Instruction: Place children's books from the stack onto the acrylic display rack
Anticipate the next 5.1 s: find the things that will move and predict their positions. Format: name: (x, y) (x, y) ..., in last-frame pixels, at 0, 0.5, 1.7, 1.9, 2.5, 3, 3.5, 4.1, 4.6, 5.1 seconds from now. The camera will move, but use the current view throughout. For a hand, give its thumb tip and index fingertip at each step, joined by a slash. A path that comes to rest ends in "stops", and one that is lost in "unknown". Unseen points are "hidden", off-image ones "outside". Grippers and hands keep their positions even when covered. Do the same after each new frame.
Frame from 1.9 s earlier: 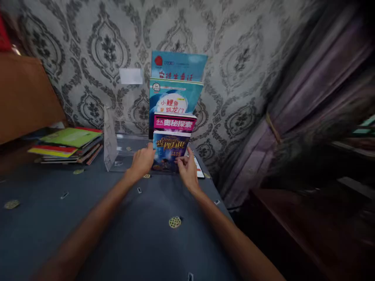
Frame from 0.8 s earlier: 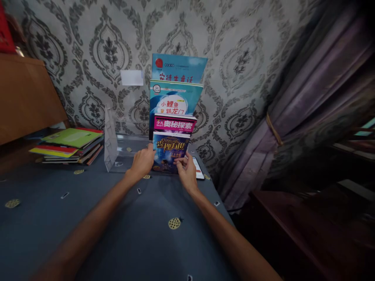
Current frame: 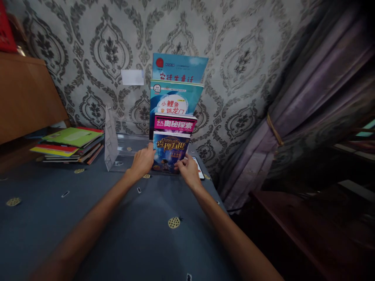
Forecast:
left hand: (154, 151)/(152, 149) (154, 151)/(152, 149) (153, 149)/(155, 140) (153, 149)/(155, 140) (153, 149)/(154, 142) (153, 149)/(153, 143) (154, 148)/(150, 134) (157, 151)/(153, 134) (96, 131)/(98, 132) (87, 145)/(78, 144)
right hand: (177, 161)/(177, 154) (178, 161)/(177, 155) (184, 144)/(181, 134) (185, 144)/(181, 134) (184, 145)/(183, 135) (184, 145)/(186, 133) (184, 143)/(184, 133) (184, 143)/(183, 135) (184, 139)/(183, 133) (184, 139)/(182, 133)

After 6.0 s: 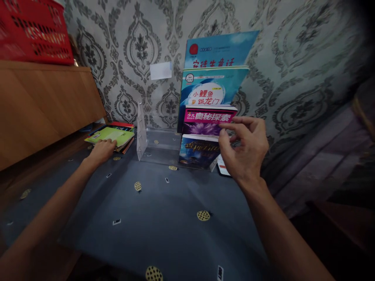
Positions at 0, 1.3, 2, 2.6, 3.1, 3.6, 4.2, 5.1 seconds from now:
green book with girl on cover: (110, 137) (150, 189) (185, 206) (183, 207) (186, 207) (187, 207) (188, 202) (194, 193)
left hand: (112, 147)/(114, 146) (167, 207)/(170, 203) (202, 232)/(205, 227) (164, 189)/(166, 186) (165, 190)/(167, 186) (188, 238)/(191, 214) (178, 220)/(197, 212) (175, 168)/(172, 168)
right hand: (222, 132)/(218, 127) (179, 166)/(174, 166) (191, 193)/(183, 191) (180, 201)/(173, 194) (203, 198)/(197, 189) (204, 198)/(197, 189) (209, 189)/(207, 201) (220, 194)/(211, 192)

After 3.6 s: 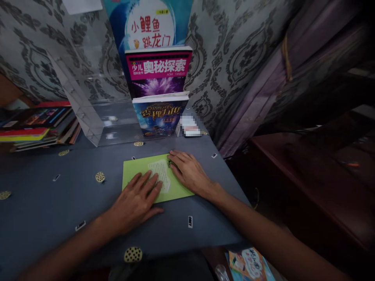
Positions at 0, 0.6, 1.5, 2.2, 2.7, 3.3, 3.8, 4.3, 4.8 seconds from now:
green book with girl on cover: (156, 180) (154, 177) (153, 168) (152, 182) (152, 182) (152, 181) (152, 180) (150, 181) (143, 179)
left hand: (161, 206)/(162, 183) (148, 196)/(165, 182) (128, 146)/(128, 146) (133, 164)/(136, 162) (133, 165)/(138, 159) (153, 179)/(165, 173) (150, 195)/(167, 197) (141, 182)/(151, 171) (135, 173)/(146, 165)
right hand: (172, 164)/(165, 158) (174, 155)/(175, 166) (181, 160)/(174, 159) (166, 155)/(162, 145) (138, 172)/(135, 155) (166, 156)/(157, 152) (162, 161)/(154, 158) (146, 262)/(132, 230) (153, 255)/(143, 218)

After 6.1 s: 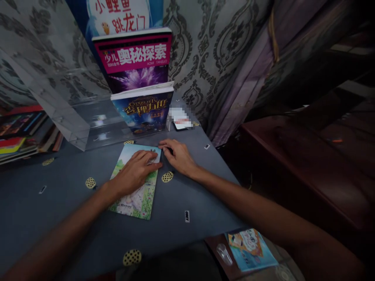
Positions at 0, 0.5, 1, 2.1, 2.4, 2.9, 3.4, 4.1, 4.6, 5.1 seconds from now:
green book with girl on cover: (137, 179) (135, 176) (133, 178) (127, 177) (127, 177) (130, 178) (128, 177) (128, 177) (127, 178) (133, 182)
left hand: (147, 166)/(163, 165) (134, 208)/(156, 214) (132, 217)/(145, 227) (148, 171)/(154, 151) (146, 168)/(151, 149) (147, 168)/(151, 156) (146, 161)/(155, 151) (145, 160)/(156, 152) (141, 153)/(144, 144) (131, 149)/(126, 147)
right hand: (165, 149)/(157, 145) (164, 149)/(157, 147) (163, 149)/(157, 148) (168, 149)/(160, 144) (167, 152)/(159, 145) (161, 152)/(157, 143) (163, 153)/(158, 144) (164, 153)/(158, 151) (156, 169)/(152, 165) (153, 162)/(148, 156)

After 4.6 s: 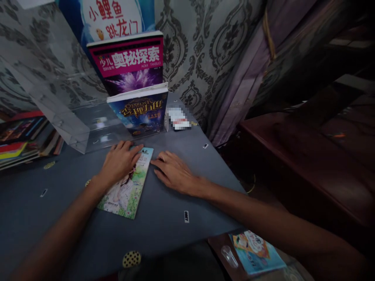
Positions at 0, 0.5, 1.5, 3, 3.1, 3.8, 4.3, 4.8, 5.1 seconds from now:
green book with girl on cover: (125, 180) (132, 183) (130, 181) (130, 182) (130, 181) (133, 184) (130, 184) (129, 183) (128, 179)
left hand: (139, 154)/(142, 146) (129, 150)/(124, 149) (154, 202)/(159, 190) (143, 209)/(161, 198) (142, 208)/(159, 197) (114, 178)/(117, 167) (109, 175)/(109, 163) (107, 172)/(107, 162) (109, 172)/(113, 159)
right hand: (154, 170)/(150, 166) (151, 163)/(146, 157) (155, 165)/(149, 163) (152, 170)/(149, 174) (152, 170)/(148, 173) (133, 160)/(129, 150) (141, 194)/(134, 176) (141, 193)/(136, 173) (141, 185)/(140, 160)

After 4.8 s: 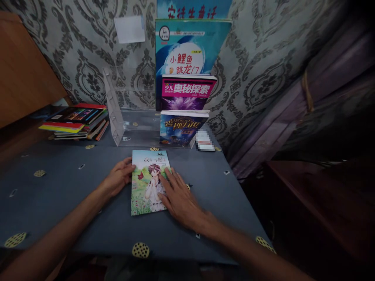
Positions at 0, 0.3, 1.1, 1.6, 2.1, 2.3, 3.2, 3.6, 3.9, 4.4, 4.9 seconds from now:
green book with girl on cover: (152, 181) (153, 177) (174, 163) (177, 146) (178, 124) (179, 115) (179, 113) (180, 121) (179, 126) stops
left hand: (139, 165)/(138, 157) (143, 165)/(145, 156) (165, 151)/(165, 142) (167, 136)/(167, 129) (167, 117)/(166, 110) (166, 110)/(167, 101) (162, 112)/(163, 109) (162, 118)/(162, 116) (162, 121)/(162, 121) (163, 124)/(162, 124) (163, 124)/(163, 124)
right hand: (159, 194)/(158, 175) (163, 186)/(165, 165) (189, 160)/(191, 162) (193, 143)/(192, 145) (196, 124)/(194, 125) (197, 116)/(194, 117) (198, 115)/(195, 115) (198, 123)/(195, 123) (196, 128)/(195, 128) stops

